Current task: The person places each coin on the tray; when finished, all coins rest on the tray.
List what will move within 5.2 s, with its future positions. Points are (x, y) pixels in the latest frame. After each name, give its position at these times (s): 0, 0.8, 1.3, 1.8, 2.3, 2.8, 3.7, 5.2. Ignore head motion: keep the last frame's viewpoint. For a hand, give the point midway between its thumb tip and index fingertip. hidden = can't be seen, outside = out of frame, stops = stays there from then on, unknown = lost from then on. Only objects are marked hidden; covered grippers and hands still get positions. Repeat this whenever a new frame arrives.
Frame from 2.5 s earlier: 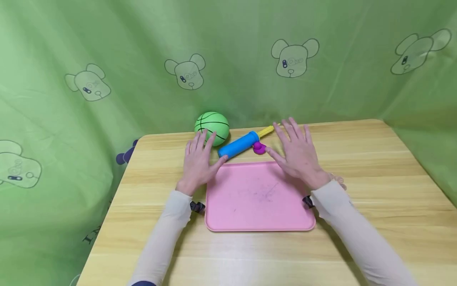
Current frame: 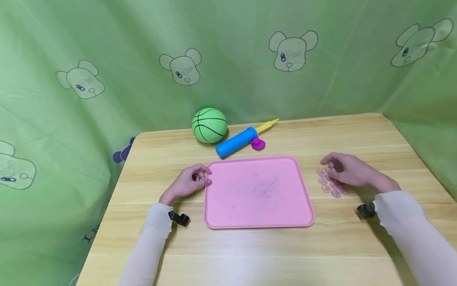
copper coin: (329, 168) (310, 165) (268, 162) (234, 168) (220, 173) stops
right hand: (333, 169) (318, 165) (277, 162) (244, 169) (231, 173) (226, 173) (228, 170) (318, 162)

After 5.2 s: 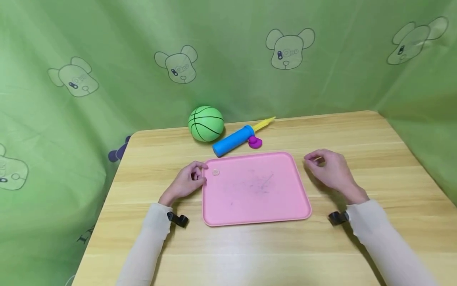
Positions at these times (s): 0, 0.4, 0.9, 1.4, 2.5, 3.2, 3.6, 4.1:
copper coin: (316, 171) (316, 171) (316, 171) (317, 168) (288, 159) (267, 158) (246, 161) (229, 168)
right hand: (315, 161) (326, 167) (325, 169) (325, 168) (297, 160) (277, 157) (257, 159) (240, 165)

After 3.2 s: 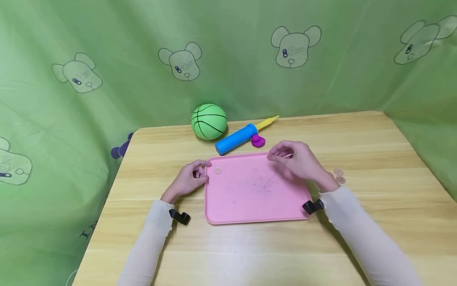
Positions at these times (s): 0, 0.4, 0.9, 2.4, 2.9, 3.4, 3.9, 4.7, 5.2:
copper coin: (270, 157) (249, 160) (231, 167) (229, 169) stops
right hand: (280, 157) (260, 158) (243, 164) (250, 160) (281, 153) (311, 154) (332, 158) (346, 168) (345, 169)

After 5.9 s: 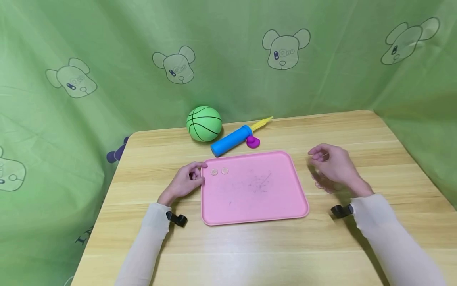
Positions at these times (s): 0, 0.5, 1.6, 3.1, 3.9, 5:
copper coin: (311, 159) (282, 156) (235, 167) stops
right hand: (318, 158) (291, 155) (245, 163) (261, 157) (310, 156) (328, 171)

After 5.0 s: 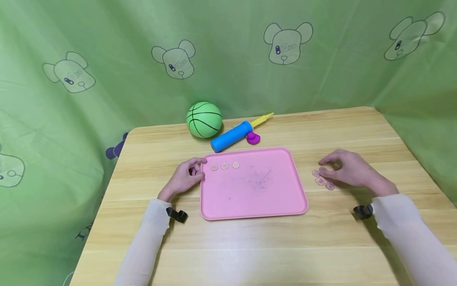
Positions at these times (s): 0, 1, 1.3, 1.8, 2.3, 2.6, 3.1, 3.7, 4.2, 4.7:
copper coin: (323, 169) (321, 163) (309, 159) (285, 160) (260, 162) (250, 164) (246, 164) stops
right hand: (329, 169) (327, 163) (318, 156) (294, 157) (270, 158) (259, 161) (257, 160) (255, 158) (265, 153) (280, 153)

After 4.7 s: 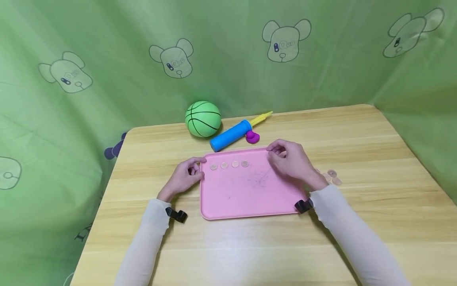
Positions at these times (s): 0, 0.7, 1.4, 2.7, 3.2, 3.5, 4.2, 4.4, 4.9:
copper coin: hidden hidden hidden (315, 170) (316, 168) (305, 161) (264, 158) (257, 161) (254, 162)
right hand: (279, 152) (301, 153) (319, 160) (321, 167) (319, 169) (315, 162) (273, 154) (268, 156) (264, 158)

